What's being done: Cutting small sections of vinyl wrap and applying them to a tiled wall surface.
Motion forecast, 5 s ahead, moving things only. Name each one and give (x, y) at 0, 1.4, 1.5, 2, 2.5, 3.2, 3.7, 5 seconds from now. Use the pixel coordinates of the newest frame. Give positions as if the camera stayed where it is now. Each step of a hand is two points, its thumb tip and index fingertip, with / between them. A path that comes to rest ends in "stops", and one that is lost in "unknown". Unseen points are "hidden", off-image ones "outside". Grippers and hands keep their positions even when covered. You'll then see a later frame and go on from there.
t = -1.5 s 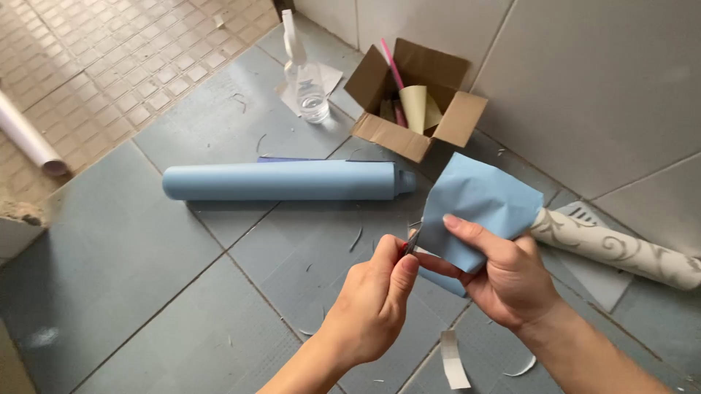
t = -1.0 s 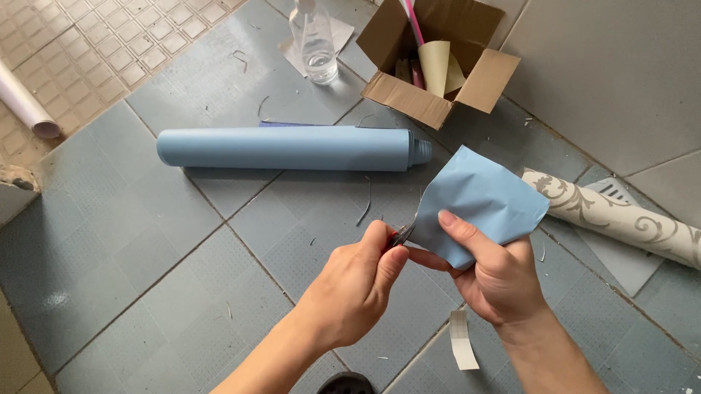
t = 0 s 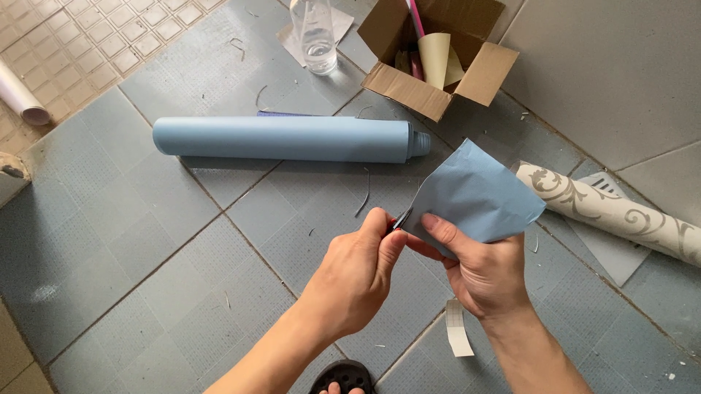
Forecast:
small square of light blue vinyl: (473, 199) (454, 208) (453, 209) (449, 211) (446, 211) (442, 213) (441, 217) (434, 221)
red-handled thread snips: (393, 225) (391, 218) (392, 218) (390, 218) (389, 215) (388, 212) (389, 210) (389, 202)
left hand: (401, 233)/(391, 244) (397, 225)/(383, 245) (396, 224)/(383, 246) (395, 222)/(390, 242) (394, 219)/(389, 241) (394, 216)/(390, 234) (394, 213)/(392, 231) (388, 209)/(395, 226)
right hand: (428, 217)/(444, 189) (427, 217)/(436, 194) (427, 217)/(436, 194) (421, 221)/(433, 192) (425, 218)/(435, 195) (428, 213)/(432, 196) (423, 218)/(428, 198) (417, 225)/(421, 204)

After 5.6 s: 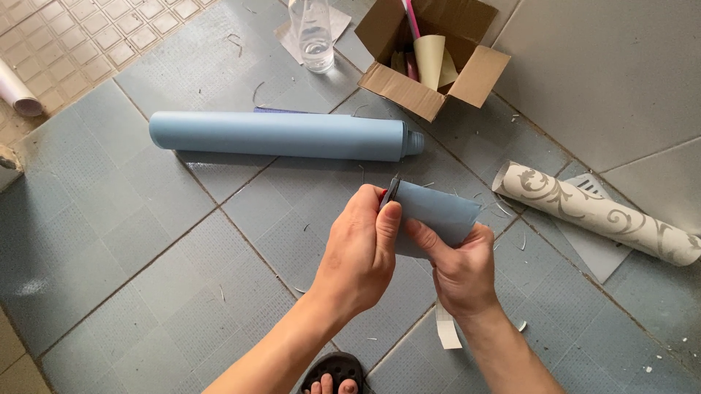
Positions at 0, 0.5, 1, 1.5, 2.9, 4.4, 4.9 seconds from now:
small square of light blue vinyl: (433, 219) (431, 220) (426, 225) (425, 237) (427, 235) (475, 204) (475, 205)
red-handled thread snips: (387, 197) (385, 196) (352, 179) (354, 200) (360, 200) (383, 217) (401, 222)
left hand: (389, 200)/(394, 217) (386, 199)/(392, 217) (351, 182)/(374, 206) (377, 208)/(375, 200) (388, 209)/(388, 210) (383, 223)/(398, 243) (402, 228)/(406, 253)
right hand: (407, 224)/(412, 205) (406, 225)/(411, 201) (404, 222)/(407, 216) (423, 229)/(420, 244) (470, 275)/(444, 218) (470, 197)/(495, 144) (471, 200)/(496, 146)

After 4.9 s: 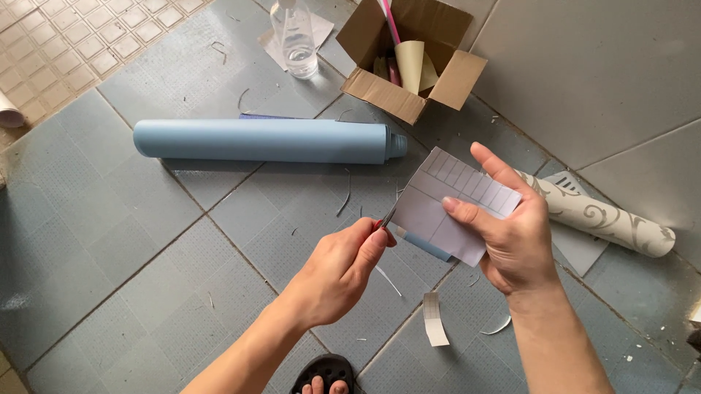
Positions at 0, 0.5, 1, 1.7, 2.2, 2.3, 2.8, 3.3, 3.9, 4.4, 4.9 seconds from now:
small square of light blue vinyl: (452, 206) (446, 207) (445, 208) (442, 211) (441, 213) (440, 214) (438, 214) (423, 232) (437, 201) (428, 211) (441, 205)
red-handled thread snips: (381, 224) (377, 221) (377, 218) (377, 217) (379, 216) (380, 215) (351, 192) (356, 202) (337, 192) (349, 205) (334, 199)
left hand: (382, 230)/(388, 255) (379, 227)/(369, 254) (380, 225)/(371, 250) (381, 224)/(366, 248) (381, 225)/(365, 248) (382, 223)/(364, 246) (354, 199)/(368, 218) (389, 210)/(381, 206) (359, 185)/(373, 207) (386, 233)/(388, 225) (369, 203)/(370, 212)
right hand: (447, 201)/(471, 148) (440, 202)/(465, 148) (439, 203)/(462, 146) (434, 208)/(457, 149) (433, 209)/(456, 150) (430, 210)/(453, 150) (431, 209)/(453, 152) (412, 230)/(418, 215) (433, 210)/(431, 205) (511, 242)/(452, 189) (441, 221)/(452, 190)

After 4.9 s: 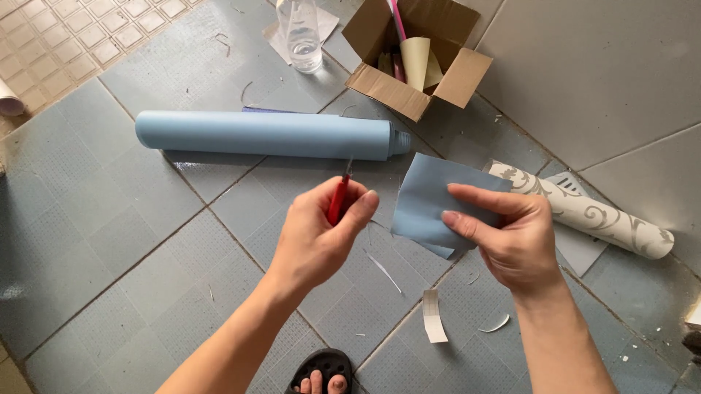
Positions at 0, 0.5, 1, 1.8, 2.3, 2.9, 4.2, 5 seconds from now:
small square of light blue vinyl: (446, 204) (445, 203) (428, 226) (440, 223) (522, 212) (547, 222) (512, 246) (511, 214)
red-handled thread snips: (340, 195) (380, 215) (352, 199) (367, 206) (438, 184) (481, 171) (440, 180) (443, 164)
left hand: (375, 199)/(375, 209) (386, 220)/(382, 247) (388, 226)/(384, 222) (401, 234)/(398, 231) (484, 209)/(467, 215) (506, 191)/(501, 201) (491, 212)/(474, 202) (479, 186)/(456, 196)
right hand: (445, 220)/(457, 189) (443, 221)/(457, 188) (440, 238)/(441, 194) (466, 212)/(476, 148) (545, 212)/(548, 236) (582, 184)/(563, 228) (528, 222)/(569, 248) (537, 197)/(529, 196)

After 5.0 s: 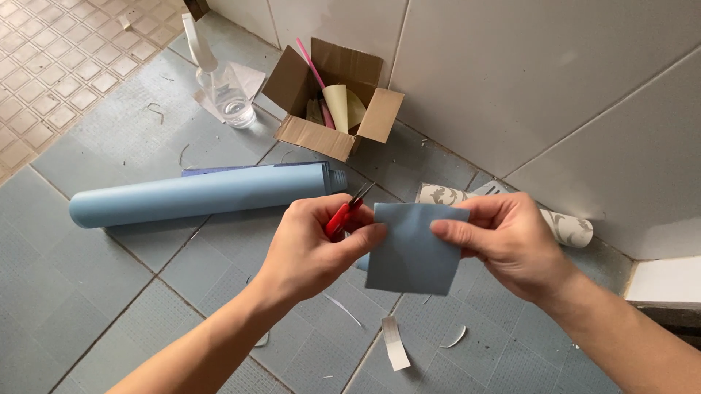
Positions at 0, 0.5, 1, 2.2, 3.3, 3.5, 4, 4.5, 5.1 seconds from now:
small square of light blue vinyl: (416, 248) (433, 231) (440, 239) (442, 239) (441, 239) (440, 239) (437, 244) (434, 247) (431, 248)
red-handled thread snips: (345, 216) (353, 217) (365, 228) (363, 232) (367, 229) (368, 230) (371, 230) (373, 232) (377, 232)
left hand: (381, 230)/(360, 244) (388, 238)/(387, 239) (378, 231)/(369, 258) (388, 236)/(376, 248) (394, 231)/(381, 248) (397, 233)/(386, 247) (398, 233)/(385, 245) (401, 235)/(387, 244) (405, 234)/(393, 243)
right hand: (439, 228)/(435, 226) (443, 235)/(446, 218) (451, 241)/(454, 221) (453, 243)/(455, 225) (451, 245)/(455, 225) (450, 247)/(451, 226) (445, 249)/(446, 229) (443, 251)/(444, 232) (440, 255)/(441, 235)

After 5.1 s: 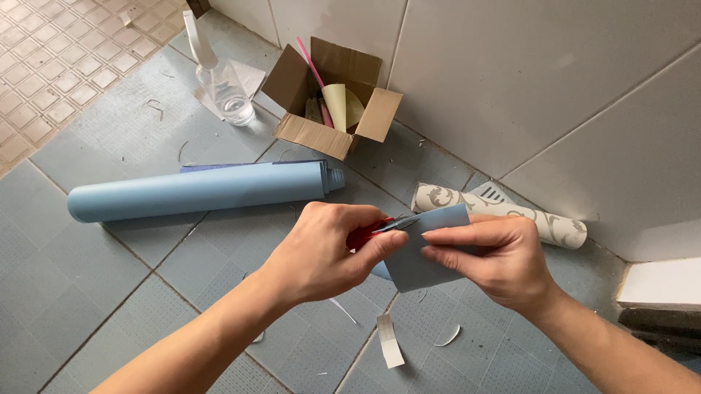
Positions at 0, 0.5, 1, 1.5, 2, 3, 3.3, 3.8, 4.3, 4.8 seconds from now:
small square of light blue vinyl: (425, 248) (418, 245) (390, 245) (344, 270) (341, 272) (338, 273) (339, 275) (337, 274) (334, 276) (338, 269)
red-handled thread snips: (371, 231) (370, 229) (350, 234) (317, 256) (312, 258) (316, 257) (317, 257) (319, 254) (322, 252) (297, 223)
left hand: (399, 233)/(387, 243) (393, 231)/(384, 241) (369, 236)/(360, 249) (326, 258)/(317, 271) (323, 259)/(318, 270) (328, 259)/(326, 265) (328, 258)/(326, 265) (331, 256)/(327, 265) (335, 255)/(329, 265) (306, 225)/(301, 249)
right hand: (434, 256)/(435, 236) (424, 248)/(422, 230) (396, 231)/(397, 219) (344, 254)/(348, 252) (344, 256)/(347, 255) (340, 258)/(344, 257) (343, 253)/(344, 253) (341, 250)/(343, 252) (338, 251)/(338, 252) (346, 245)/(347, 248)

